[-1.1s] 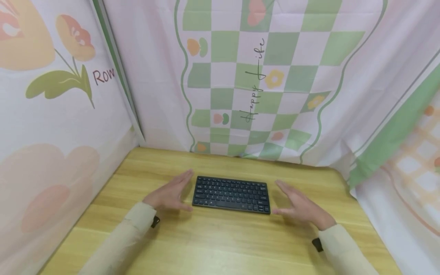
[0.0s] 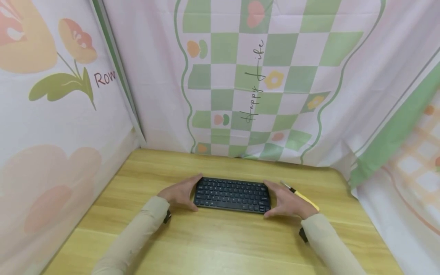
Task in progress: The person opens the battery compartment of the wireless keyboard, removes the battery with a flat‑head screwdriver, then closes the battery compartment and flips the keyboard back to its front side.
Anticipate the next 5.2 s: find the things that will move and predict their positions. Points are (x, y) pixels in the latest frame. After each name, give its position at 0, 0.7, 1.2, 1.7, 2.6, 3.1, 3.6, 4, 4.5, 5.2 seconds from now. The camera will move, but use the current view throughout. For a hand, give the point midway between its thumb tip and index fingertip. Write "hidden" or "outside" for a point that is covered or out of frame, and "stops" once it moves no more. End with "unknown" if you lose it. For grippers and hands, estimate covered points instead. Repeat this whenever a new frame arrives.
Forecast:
black wireless keyboard: (232, 196) (233, 195) (233, 191) (234, 182) (235, 173) (237, 174) (239, 172) (246, 173) (255, 175) (251, 178)
left hand: (210, 192) (210, 191) (211, 183) (220, 161) (248, 145) (251, 145) (246, 160) (236, 181) (238, 190) (227, 186)
right hand: (273, 198) (273, 197) (273, 199) (276, 190) (272, 156) (250, 143) (253, 144) (267, 144) (290, 149) (294, 164)

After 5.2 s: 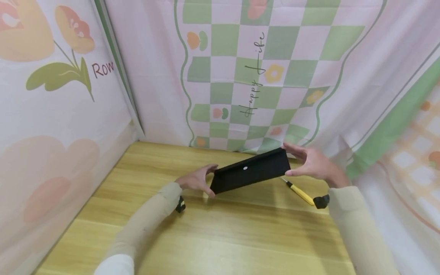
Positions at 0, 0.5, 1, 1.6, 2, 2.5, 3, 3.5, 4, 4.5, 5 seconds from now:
black wireless keyboard: (250, 172) (235, 181) (232, 188) stops
left hand: (226, 180) (211, 176) (210, 181) stops
right hand: (292, 158) (281, 180) (274, 189) (274, 192) (273, 188) (265, 181) (261, 181) (262, 180) unknown

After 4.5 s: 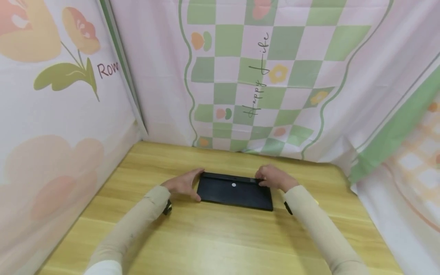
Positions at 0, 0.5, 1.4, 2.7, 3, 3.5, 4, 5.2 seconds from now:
right hand: (266, 182) (266, 182) (269, 172) (278, 171) (294, 177) (311, 190) (312, 197) (315, 188)

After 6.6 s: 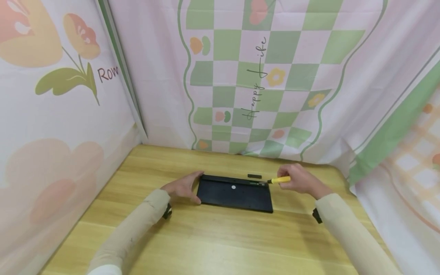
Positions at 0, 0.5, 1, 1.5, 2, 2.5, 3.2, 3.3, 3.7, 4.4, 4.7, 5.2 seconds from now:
yellow-handled screwdriver: (277, 180) (269, 176) (270, 175) (277, 178) (279, 180) (280, 182) (297, 176) (300, 177) (302, 185) (298, 192) stops
right hand: (289, 182) (281, 177) (281, 177) (289, 178) (292, 180) (294, 182) (310, 178) (312, 180) (312, 187) (309, 194) (309, 195) (296, 186)

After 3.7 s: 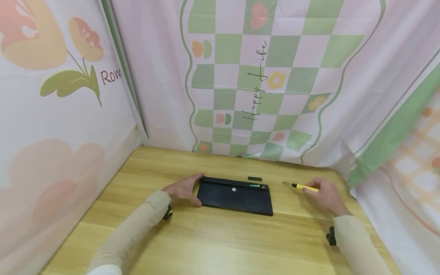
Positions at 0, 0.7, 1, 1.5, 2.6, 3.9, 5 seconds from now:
yellow-handled screwdriver: (302, 187) (299, 194) (299, 194) (307, 198) stops
green battery: (255, 186) (255, 186) (255, 186) (255, 186) (255, 185) (271, 181) (272, 183)
right hand: (312, 190) (309, 197) (309, 197) (296, 189) (266, 187) (283, 182) (284, 184)

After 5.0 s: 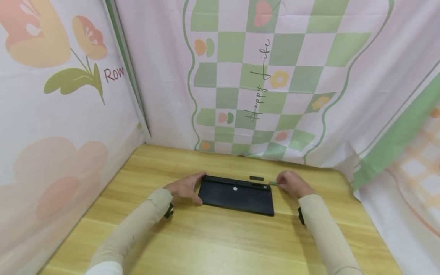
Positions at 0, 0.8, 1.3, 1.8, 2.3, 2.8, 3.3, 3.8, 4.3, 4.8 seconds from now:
right hand: (286, 184) (268, 175) (266, 180) (269, 177) (269, 181) (270, 183) (268, 184) (269, 189) (273, 188) (280, 197)

